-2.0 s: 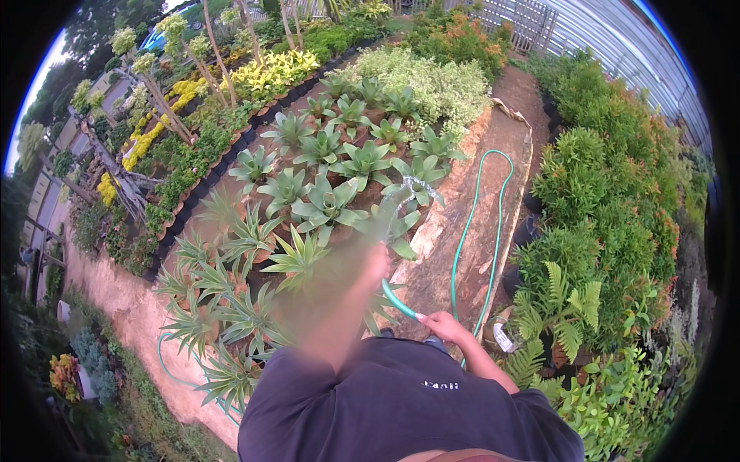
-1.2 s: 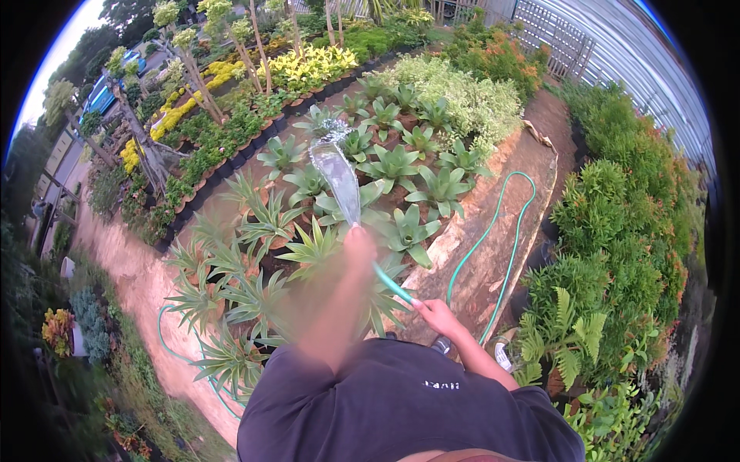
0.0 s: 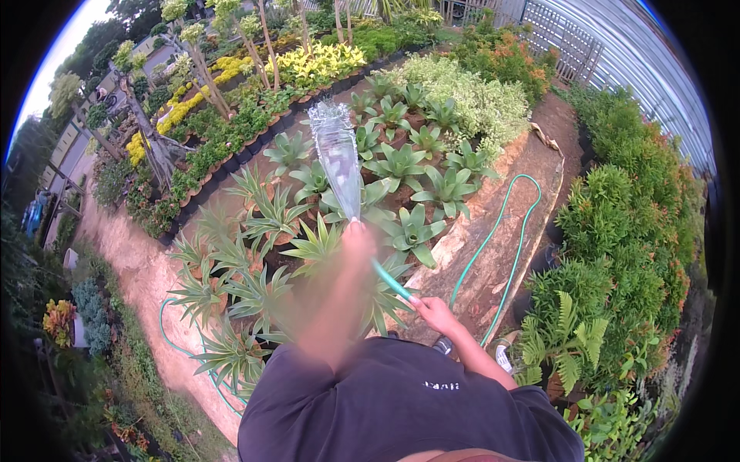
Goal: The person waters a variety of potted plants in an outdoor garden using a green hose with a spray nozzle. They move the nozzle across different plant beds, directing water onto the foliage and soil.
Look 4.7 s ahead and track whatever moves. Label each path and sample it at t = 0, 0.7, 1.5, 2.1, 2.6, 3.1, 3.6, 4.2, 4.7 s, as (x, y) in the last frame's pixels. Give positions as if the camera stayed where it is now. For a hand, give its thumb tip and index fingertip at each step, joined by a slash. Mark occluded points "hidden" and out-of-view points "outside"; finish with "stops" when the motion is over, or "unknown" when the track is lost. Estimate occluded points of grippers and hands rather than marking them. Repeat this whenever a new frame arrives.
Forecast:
green garden hose: (393, 284) (380, 285) (376, 295) (379, 309) (376, 311) (378, 304) (388, 338) (387, 352) (382, 369)
left hand: (353, 220)/(362, 227) (331, 233)/(337, 238) (333, 239)/(338, 245) (341, 254)/(348, 262) (337, 255)/(343, 263) (331, 251)/(342, 257) (372, 274)/(376, 286) (361, 285)/(366, 298) (363, 306)/(370, 316)
right hand: (412, 300)/(423, 315) (401, 298)/(413, 312) (397, 307)/(410, 320) (401, 317)/(417, 331) (395, 320)/(412, 332) (400, 317)/(414, 330) (411, 349)/(425, 362) (410, 367)/(423, 377) (405, 385)/(417, 395)

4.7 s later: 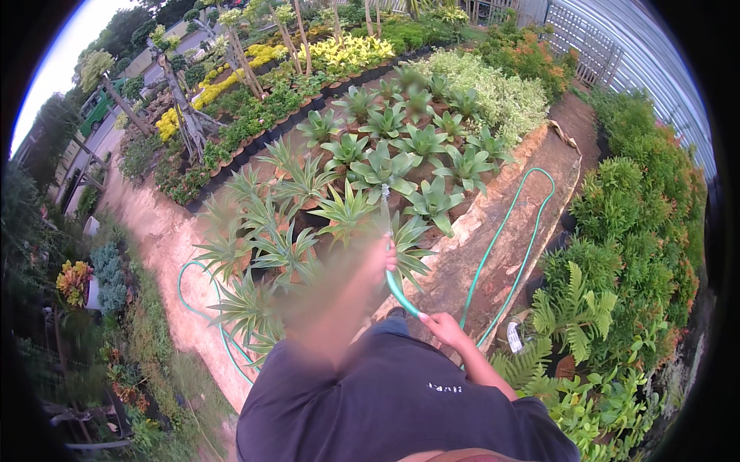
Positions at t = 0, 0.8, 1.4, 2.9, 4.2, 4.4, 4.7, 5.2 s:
green garden hose: (400, 298) (379, 290) (372, 290) (350, 306) (334, 319) (332, 320) (328, 324) (325, 326)
left hand: (386, 235)/(392, 245) (367, 228)/(370, 237) (364, 224)/(368, 234) (353, 241)/(355, 251) (330, 257)/(332, 267) (329, 259)/(331, 269) (331, 263)/(331, 273) (333, 268)/(333, 279)
right hand: (421, 315)/(431, 332) (397, 309)/(406, 326) (385, 310)/(394, 329) (363, 326)/(375, 343) (349, 336)/(363, 353) (346, 338)/(361, 355) (342, 340)/(358, 356) (340, 344)/(355, 360)

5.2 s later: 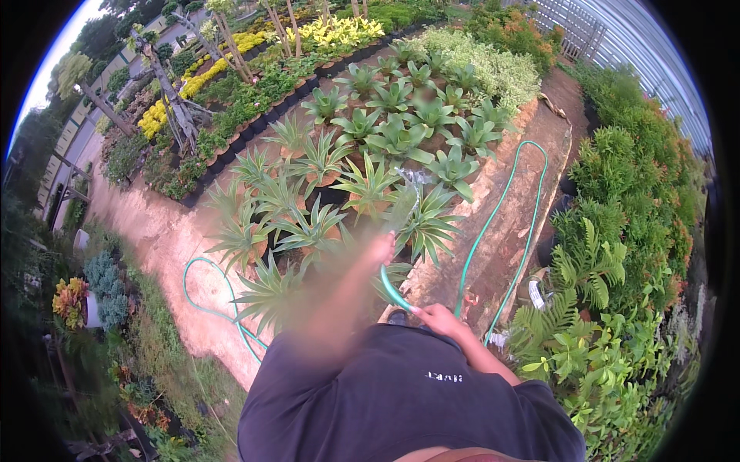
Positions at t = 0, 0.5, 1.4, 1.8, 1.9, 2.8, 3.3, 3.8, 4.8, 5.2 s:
green garden hose: (393, 295) (405, 296) (427, 286) (420, 297) (421, 300) (415, 318) (423, 353) (425, 373) (419, 376) (416, 375)
left hand: (393, 232)/(394, 244) (413, 231)/(412, 243) (440, 221)/(439, 234) (437, 236)/(435, 248) (432, 237)/(430, 249) (407, 261)/(406, 270) (423, 290)/(422, 302) (423, 310)/(424, 321) (418, 312)/(419, 324) (415, 312)/(417, 323)
right hand: (414, 309)/(427, 325) (421, 311)/(431, 329) (441, 303)/(447, 324) (435, 313)/(444, 333) (435, 314)/(443, 335) (437, 332)/(446, 347) (446, 370)/(454, 376) (446, 389)/(450, 399) (438, 393)/(445, 400) (436, 394)/(442, 401)

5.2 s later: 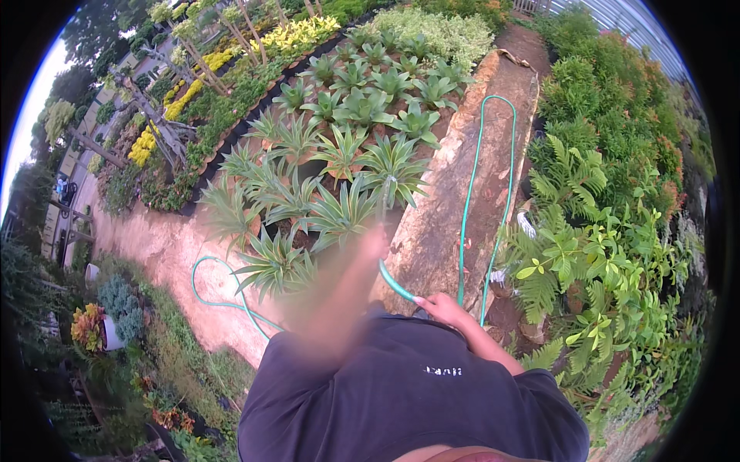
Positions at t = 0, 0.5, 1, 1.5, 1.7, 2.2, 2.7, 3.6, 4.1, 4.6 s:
green garden hose: (394, 285) (389, 277) (388, 280) (382, 289) (380, 291) (370, 290) (367, 290) (349, 273) (338, 270) (335, 265)
left hand: (379, 223)/(384, 234) (367, 216)/(372, 225) (374, 215)/(380, 225) (376, 228)/(380, 238) (375, 229)/(379, 240) (361, 229)/(366, 238) (358, 228)/(363, 238) (325, 213)/(333, 221) (318, 209)/(324, 219) (313, 203)/(318, 213)
right hand: (417, 300)/(430, 314) (410, 292)/(423, 308) (407, 296)/(421, 313) (399, 305)/(412, 324) (397, 307)/(411, 325) (388, 305)/(403, 322) (384, 305)/(400, 322) (370, 288)/(386, 306) (358, 284)/(377, 301) (356, 279)/(373, 295)

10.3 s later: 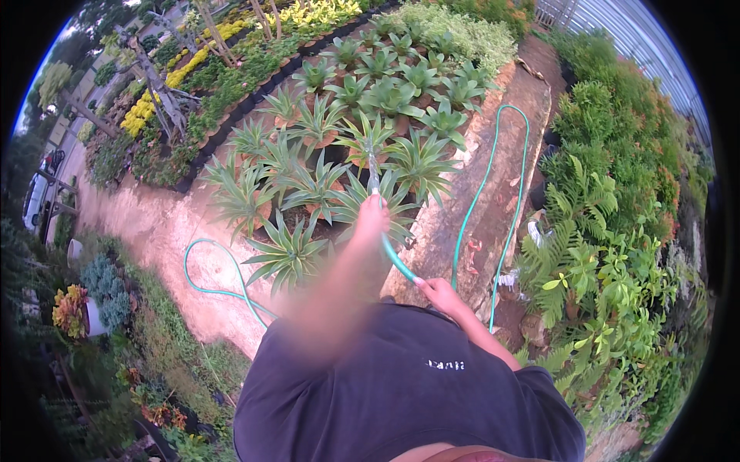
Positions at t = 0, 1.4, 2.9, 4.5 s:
green garden hose: (397, 262) (409, 186) stops
left hand: (376, 192)/(383, 203) (361, 146)/(370, 152) (366, 141)/(374, 146) (366, 140)/(375, 146)
right hand: (417, 281)/(424, 295) (437, 190)/(449, 206) stops

